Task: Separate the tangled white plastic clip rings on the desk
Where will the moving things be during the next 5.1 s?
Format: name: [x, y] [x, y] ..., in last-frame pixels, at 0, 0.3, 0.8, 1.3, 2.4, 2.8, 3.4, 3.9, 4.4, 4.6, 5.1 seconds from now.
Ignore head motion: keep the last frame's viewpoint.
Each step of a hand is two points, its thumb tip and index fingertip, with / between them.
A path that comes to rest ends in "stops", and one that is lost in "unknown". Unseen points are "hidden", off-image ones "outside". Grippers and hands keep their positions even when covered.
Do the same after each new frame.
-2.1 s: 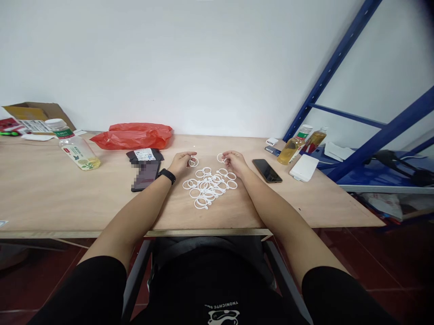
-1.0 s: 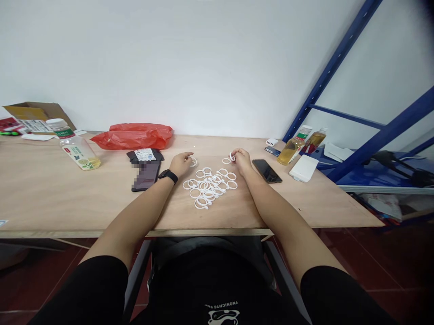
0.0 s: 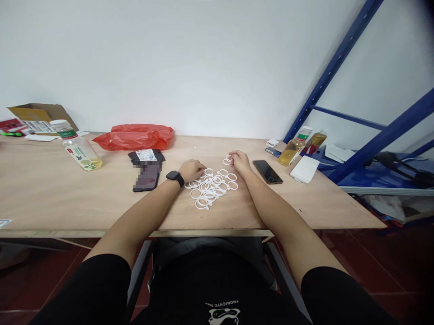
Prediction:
left hand: [202, 170]/[206, 169] [201, 167]/[205, 166] [195, 161]/[201, 156] [195, 161]/[201, 160] [195, 162]/[198, 163] [195, 162]/[198, 162] [196, 162]/[200, 161] [196, 162]/[200, 161] [195, 162]/[200, 162] stops
right hand: [232, 155]/[229, 154] [232, 156]/[228, 155] [235, 156]/[231, 157] [232, 159]/[231, 158] [222, 171]/[218, 171] [225, 171]/[220, 170] [225, 166]/[218, 161] [225, 163]/[220, 161] [224, 163]/[219, 161] [225, 163]/[220, 162] [229, 160]/[225, 163]

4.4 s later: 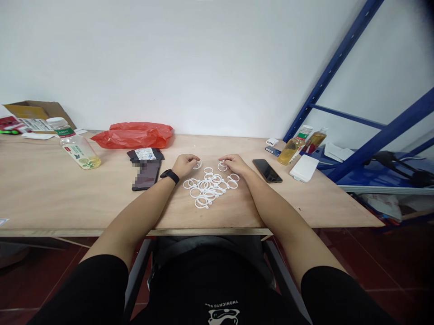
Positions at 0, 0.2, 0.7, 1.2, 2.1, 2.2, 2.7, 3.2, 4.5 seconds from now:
white plastic clip ring: [208, 170] [208, 170] [208, 170] [208, 170] [208, 170] [208, 170] [205, 170] [201, 169] [197, 165]
white plastic clip ring: hidden [217, 178] [217, 178] [217, 178] [216, 176] [216, 176] [216, 171] [218, 174] [227, 166]
left hand: [195, 161]/[199, 161] [195, 161]/[199, 162] [193, 160]/[197, 163] [191, 160]/[197, 159] [205, 173]/[210, 173] [205, 173]/[211, 172] [203, 172]/[210, 168] [200, 165]/[206, 165] [196, 159]/[201, 158]
right hand: [224, 162]/[219, 160] [225, 162]/[219, 161] [228, 159]/[224, 162] [229, 158]/[224, 162] [218, 175]/[213, 175] [219, 175]/[215, 176] [221, 168]/[217, 166] [217, 175]/[213, 175] [233, 156]/[230, 159]

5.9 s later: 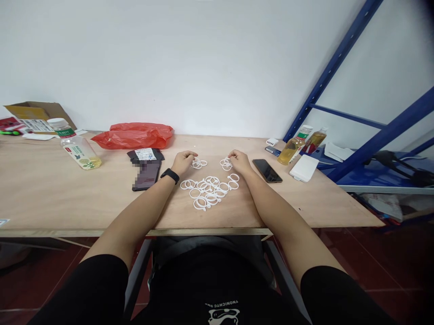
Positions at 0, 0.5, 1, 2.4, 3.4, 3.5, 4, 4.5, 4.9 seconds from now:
white plastic clip ring: [234, 177] [234, 177] [231, 177] [222, 168] [222, 162] [222, 161] hidden hidden hidden
white plastic clip ring: [209, 180] [209, 180] [207, 180] [200, 165] [199, 163] [200, 162] [200, 161] hidden hidden
white plastic clip ring: hidden hidden hidden [201, 184] [201, 184] [201, 184] [201, 181] [201, 167] [199, 166]
white plastic clip ring: hidden hidden hidden [211, 179] [211, 179] [211, 179] [210, 178] [215, 176] [219, 168]
left hand: [192, 157]/[197, 156] [208, 171]/[209, 170] [210, 180]/[209, 180] [200, 162]/[203, 163] [195, 161]/[202, 157] [198, 163]/[204, 159] [200, 177]/[204, 178] [202, 163]/[201, 162] [202, 159]/[202, 157]
right hand: [232, 158]/[228, 158] [226, 171]/[218, 170] [230, 179]/[224, 176] [224, 163]/[221, 166] [226, 161]/[219, 158] [226, 162]/[219, 160] [219, 179]/[212, 180] [217, 177]/[211, 177] [218, 168]/[214, 167]

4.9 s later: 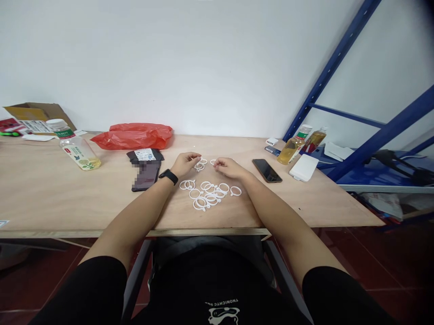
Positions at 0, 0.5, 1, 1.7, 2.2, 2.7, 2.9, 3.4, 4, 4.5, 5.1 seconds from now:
white plastic clip ring: [218, 168] [222, 164] [226, 167] [227, 167] [227, 167] [228, 167] [228, 167] [229, 167] hidden hidden hidden
white plastic clip ring: [205, 185] [205, 185] [205, 185] [205, 185] [205, 185] [205, 185] [205, 185] [205, 185] [210, 175] [206, 177] [210, 179]
left hand: [202, 159]/[201, 157] [200, 157]/[201, 159] [195, 159]/[198, 160] [196, 159]/[201, 157] [192, 159]/[198, 159] [190, 159]/[194, 162] [190, 158]/[193, 156] [198, 159]/[197, 152] [198, 156]/[197, 152] [195, 152]/[197, 150] [195, 158]/[198, 156]
right hand: [217, 168]/[214, 167] [221, 163]/[217, 162] [227, 160]/[222, 161] [229, 160]/[223, 159] [227, 161]/[221, 159] [212, 172]/[207, 172] [211, 175]/[204, 175] [207, 181]/[199, 179] [210, 174]/[207, 171] [212, 178]/[205, 181] [212, 180]/[207, 180]

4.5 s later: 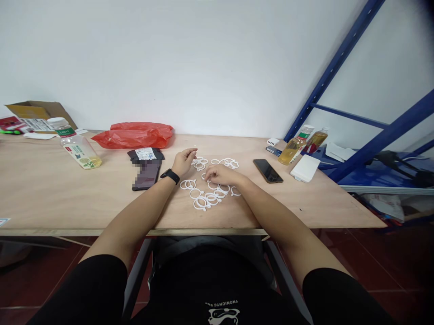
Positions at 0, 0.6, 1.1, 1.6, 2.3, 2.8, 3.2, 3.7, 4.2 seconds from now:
white plastic clip ring: [206, 177] [210, 179] [213, 169] [215, 168] [216, 168] [216, 168] hidden hidden hidden
white plastic clip ring: [211, 186] [211, 186] [211, 186] [211, 186] [211, 186] [211, 186] [211, 186] [215, 174] [223, 157]
left hand: [196, 151]/[197, 150] [195, 158]/[198, 156] [195, 160]/[199, 161] [194, 161]/[199, 162] [194, 161]/[197, 164] [196, 161]/[201, 163] [198, 164]/[204, 161] [195, 182]/[197, 181] [202, 178]/[202, 176]
right hand: [212, 178]/[205, 181] [212, 180]/[207, 179] [214, 172]/[207, 171] [217, 165]/[213, 167] [221, 161]/[215, 159] [219, 164]/[214, 160] [214, 171]/[213, 170] [213, 172]/[216, 174] [220, 154]/[222, 154]

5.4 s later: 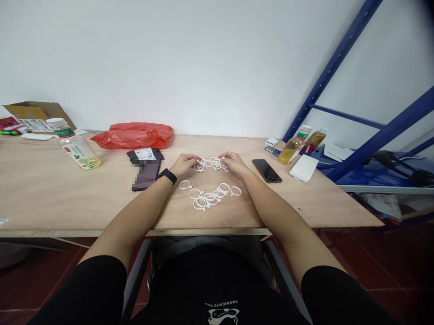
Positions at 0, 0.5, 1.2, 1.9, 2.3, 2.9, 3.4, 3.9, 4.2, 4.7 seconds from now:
white plastic clip ring: [184, 184] [184, 184] [184, 184] [190, 183] [199, 175] stops
white plastic clip ring: [224, 187] [224, 187] [224, 187] [224, 187] [224, 187] [218, 180] [218, 176] [221, 172] stops
left hand: [197, 161]/[201, 160] [197, 163]/[200, 165] [199, 164]/[204, 161] [193, 185]/[194, 182] [199, 172]/[202, 169] [199, 168]/[204, 171] [198, 171]/[204, 172] [197, 167]/[201, 169] stops
right hand: [221, 161]/[220, 158] [222, 162]/[219, 162] [224, 162]/[219, 161] [221, 163]/[216, 160] [222, 184]/[217, 180] [218, 176]/[212, 175] [218, 174]/[212, 171] [218, 168]/[213, 169] stops

